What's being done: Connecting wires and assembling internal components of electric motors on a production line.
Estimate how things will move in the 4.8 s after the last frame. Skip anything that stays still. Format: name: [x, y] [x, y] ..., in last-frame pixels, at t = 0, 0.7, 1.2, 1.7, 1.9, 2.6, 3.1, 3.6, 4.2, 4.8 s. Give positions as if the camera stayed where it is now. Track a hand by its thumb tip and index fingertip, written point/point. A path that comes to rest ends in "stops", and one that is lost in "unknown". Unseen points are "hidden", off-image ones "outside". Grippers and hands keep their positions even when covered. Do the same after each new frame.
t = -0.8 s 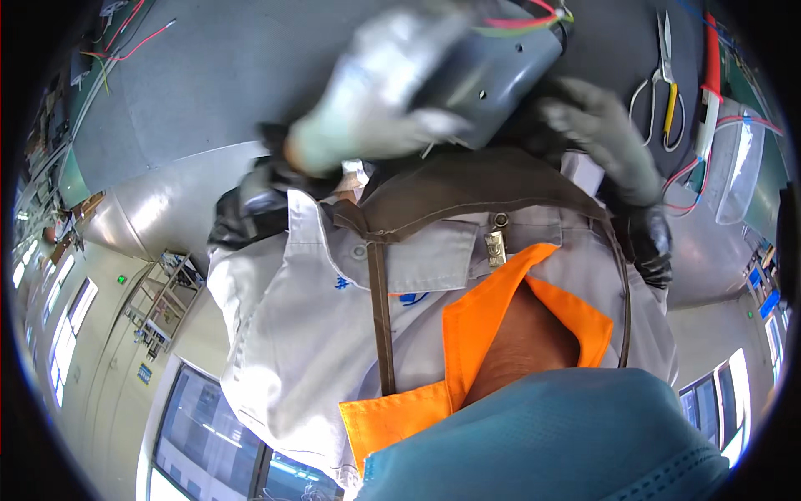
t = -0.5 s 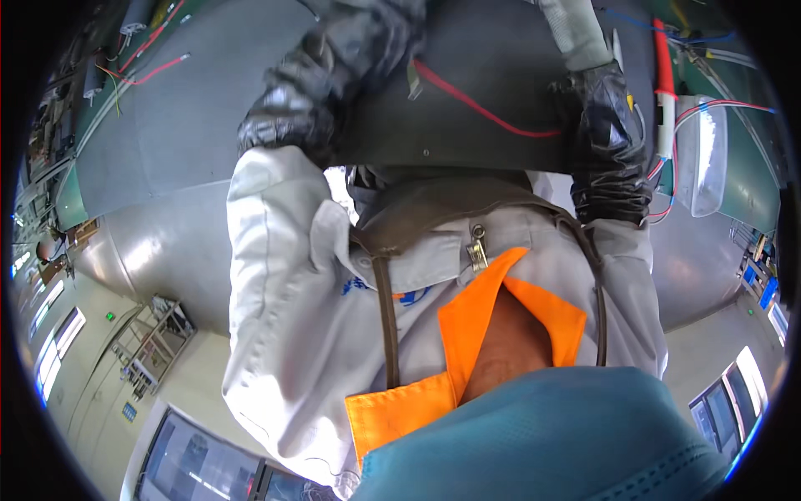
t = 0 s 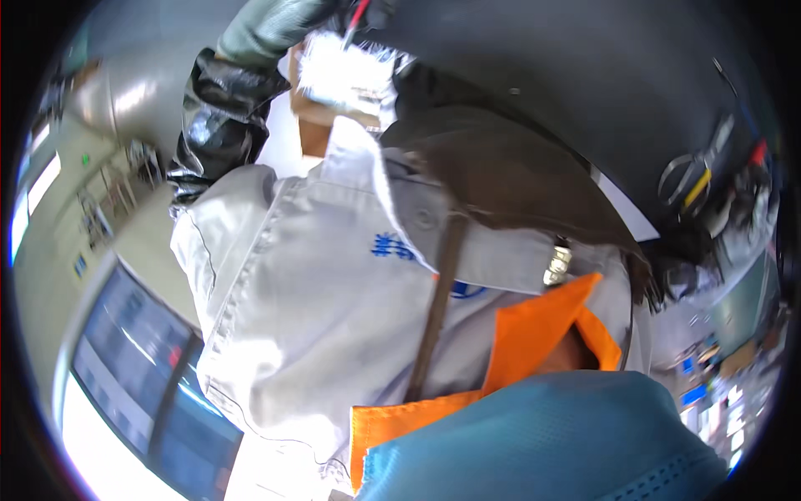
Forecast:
red and black motor lead wires: [358, 18] outside [629, 3] [651, 21] outside hidden hidden hidden hidden hidden
blue test cable with alligator clip: [743, 148] [681, 144] [668, 110] [682, 88] [684, 72] [686, 75] [682, 86] [715, 144] hidden hidden
red and white test probe: [755, 160] [755, 160] [755, 160] [755, 160] [759, 193] hidden [757, 126] [769, 211] stops
left hand: outside outside outside [618, 12]/[643, 4] outside outside outside/[630, 6] outside outside [632, 10]/outside
right hand: [704, 140]/[701, 115] [652, 101]/[659, 40] [651, 62]/[675, 19] [654, 82]/[670, 37] [726, 148]/[749, 144] unknown

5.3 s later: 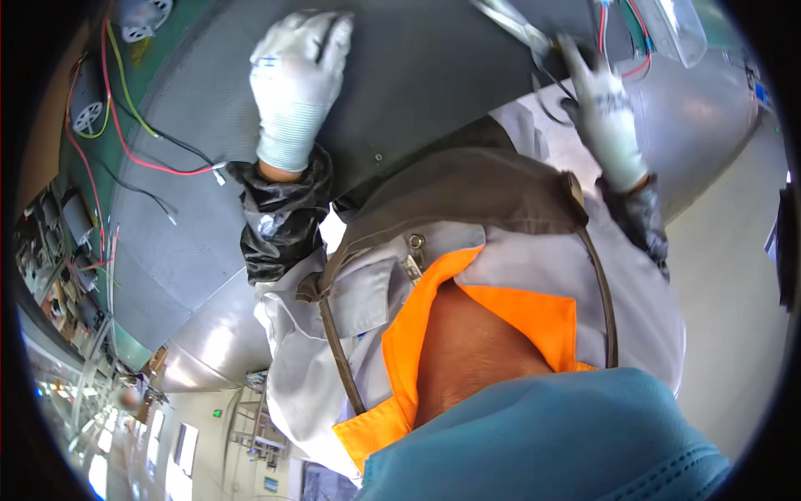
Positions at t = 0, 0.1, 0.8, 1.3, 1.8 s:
scissors with yellow handle: [538, 44] [543, 55] [539, 178] [547, 179] [538, 183]
right hand: [570, 89]/[561, 34] [577, 97]/[568, 42] [566, 229]/[480, 154] [596, 208]/[491, 171] [594, 216]/[471, 173]

